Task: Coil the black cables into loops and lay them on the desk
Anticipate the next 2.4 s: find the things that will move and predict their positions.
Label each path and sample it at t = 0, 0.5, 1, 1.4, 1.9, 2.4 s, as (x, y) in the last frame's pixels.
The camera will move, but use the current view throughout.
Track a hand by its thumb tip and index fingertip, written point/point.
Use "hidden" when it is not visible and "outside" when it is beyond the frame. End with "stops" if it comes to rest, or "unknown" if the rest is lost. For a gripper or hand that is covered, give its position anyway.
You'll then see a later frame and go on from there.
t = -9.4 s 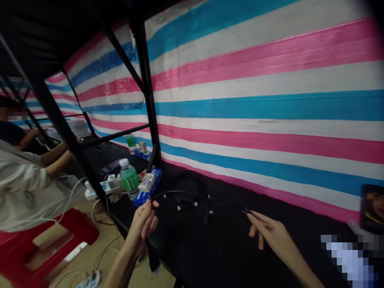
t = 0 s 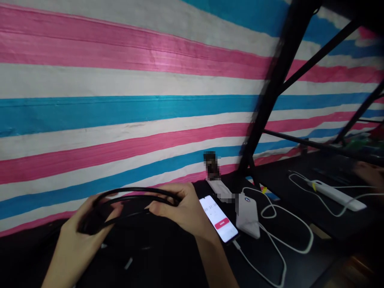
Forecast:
black cable: (132, 205) (95, 203) (144, 182) (135, 178) (136, 188) (131, 193)
left hand: (120, 208)/(112, 195) (73, 198)/(72, 208) (134, 190)/(136, 192) (115, 189)/(117, 203) (125, 197)/(121, 213) (118, 197)/(117, 188)
right hand: (147, 207)/(145, 193) (132, 188)/(135, 204) (159, 193)/(166, 215) (154, 176)/(162, 169) (150, 180)/(161, 186) (147, 187)/(163, 207)

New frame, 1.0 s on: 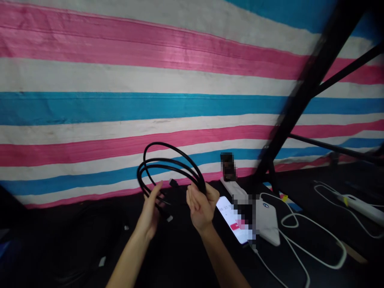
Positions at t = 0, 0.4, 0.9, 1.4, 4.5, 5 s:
black cable: (170, 174) (164, 169) (165, 178) (160, 182) (143, 179) (157, 172)
left hand: (159, 181)/(158, 183) (147, 177)/(147, 190) (153, 186)/(149, 200) (149, 185)/(145, 177) unknown
right hand: (190, 185)/(195, 206) (181, 170)/(186, 164) (178, 173)/(187, 180) (175, 179)/(189, 200) (171, 187)/(178, 202) (200, 178)/(200, 191)

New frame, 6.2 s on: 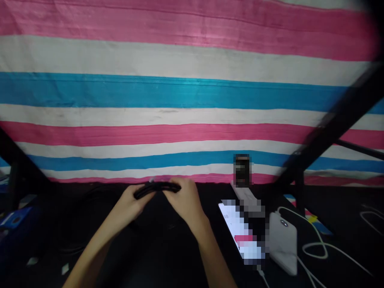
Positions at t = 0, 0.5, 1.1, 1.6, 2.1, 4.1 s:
black cable: (157, 190) (147, 182) (171, 204) (165, 212) stops
left hand: (158, 190)/(150, 200) (134, 177)/(121, 191) (161, 202)/(149, 211) (137, 187)/(132, 191) (94, 191)/(93, 188) unknown
right hand: (164, 185)/(168, 194) (174, 173)/(172, 186) (185, 203)/(188, 207) (189, 194)/(190, 190) (181, 203)/(180, 198) (135, 250)/(127, 207)

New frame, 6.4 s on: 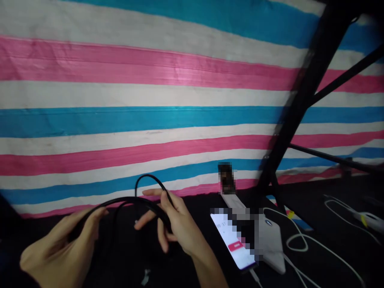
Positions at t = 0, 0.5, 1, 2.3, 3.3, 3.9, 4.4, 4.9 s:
black cable: (131, 213) (144, 213) (144, 204) (132, 195) (146, 208) (123, 194) (158, 178) (150, 178)
right hand: (162, 190)/(142, 195) (151, 221)/(149, 208) (157, 202)/(153, 197) (220, 171)/(216, 168) (153, 206)/(150, 203) (147, 192)/(148, 202) (183, 184)/(190, 203) (167, 190)/(177, 210)

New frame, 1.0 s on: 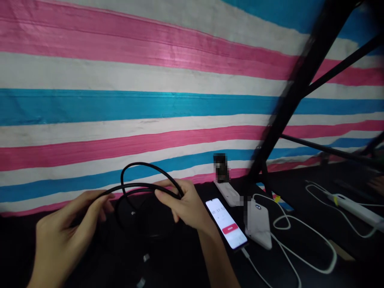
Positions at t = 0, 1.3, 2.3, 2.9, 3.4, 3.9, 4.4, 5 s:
black cable: (141, 196) (128, 187) (144, 200) (117, 186) (155, 168) (146, 169) (147, 175) (140, 187)
left hand: (103, 200)/(105, 194) (9, 193)/(20, 199) (125, 191)/(125, 199) (77, 188)/(60, 217) (139, 188)/(137, 201) (130, 186)/(133, 206) (118, 183)/(126, 201) (119, 185)/(99, 176)
right hand: (155, 193)/(150, 188) (218, 160)/(214, 157) (151, 197)/(148, 195) (144, 183)/(145, 193) (182, 174)/(188, 192) (165, 181)/(176, 200) (162, 175)/(170, 162) (157, 184)/(160, 202)

